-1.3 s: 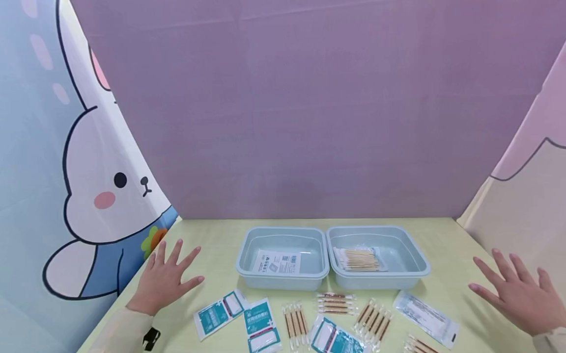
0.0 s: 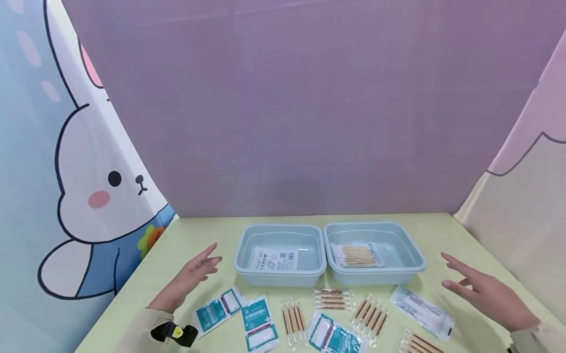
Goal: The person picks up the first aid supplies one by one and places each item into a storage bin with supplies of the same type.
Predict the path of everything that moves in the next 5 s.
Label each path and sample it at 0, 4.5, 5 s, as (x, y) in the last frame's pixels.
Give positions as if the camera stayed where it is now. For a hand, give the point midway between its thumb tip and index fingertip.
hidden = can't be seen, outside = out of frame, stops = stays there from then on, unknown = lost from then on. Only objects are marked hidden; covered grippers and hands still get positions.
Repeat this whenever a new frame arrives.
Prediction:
teal and white dressing packet: (423, 313) (414, 311) (406, 299)
left hand: (216, 253) (234, 256) (236, 256)
right hand: (443, 270) (418, 298) (410, 289)

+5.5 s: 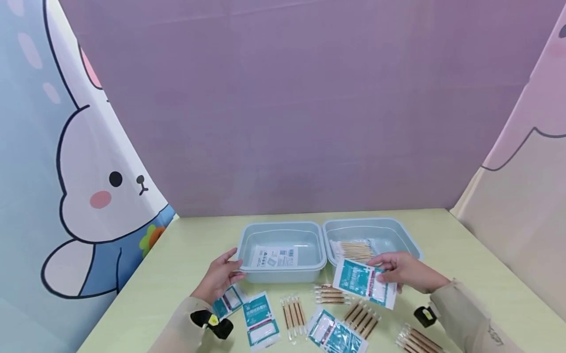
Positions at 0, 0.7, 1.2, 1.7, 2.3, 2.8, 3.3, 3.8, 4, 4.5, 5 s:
teal and white dressing packet: (365, 282) (323, 256) (303, 247) (292, 235) (280, 234) (282, 244) (286, 248) (293, 259) stops
right hand: (369, 272) (329, 249) (308, 239) (298, 228) (287, 226) (286, 235) (291, 235) (289, 237) (294, 246) (305, 267) (332, 290)

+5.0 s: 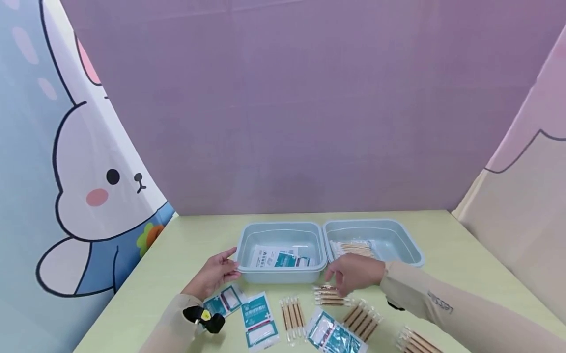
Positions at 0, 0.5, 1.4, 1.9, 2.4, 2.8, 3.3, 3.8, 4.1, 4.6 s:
teal and white dressing packet: (335, 335) (335, 335) (335, 335) (334, 334) (332, 336) (331, 338) (333, 334) (330, 326) (329, 311) (324, 294)
right hand: (331, 293) (353, 309) (351, 337) (345, 341) (341, 341) (343, 337) (342, 329) (339, 318) (339, 304) (335, 289)

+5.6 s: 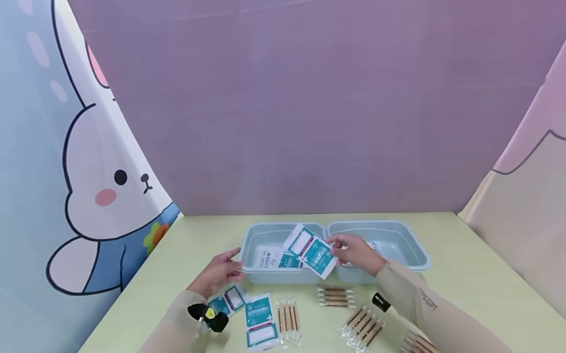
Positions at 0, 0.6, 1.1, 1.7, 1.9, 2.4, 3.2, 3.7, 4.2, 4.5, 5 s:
teal and white dressing packet: (311, 251) (294, 244) (282, 228) (271, 233) (275, 234) (281, 244) (288, 257) stops
right hand: (326, 248) (307, 239) (293, 224) (280, 223) (283, 224) (287, 232) (277, 236) (264, 252) (253, 296) (253, 308) (264, 310)

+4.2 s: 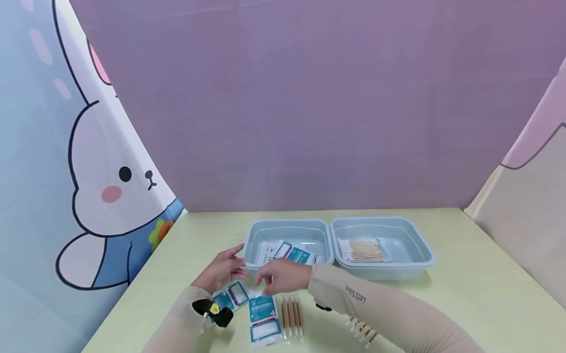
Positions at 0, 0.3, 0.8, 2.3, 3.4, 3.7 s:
teal and white dressing packet: (264, 319) (264, 319) (264, 319) (259, 323) (290, 293) (295, 279)
right hand: (258, 292) (258, 304) (269, 305) (270, 318) (292, 279) (296, 267)

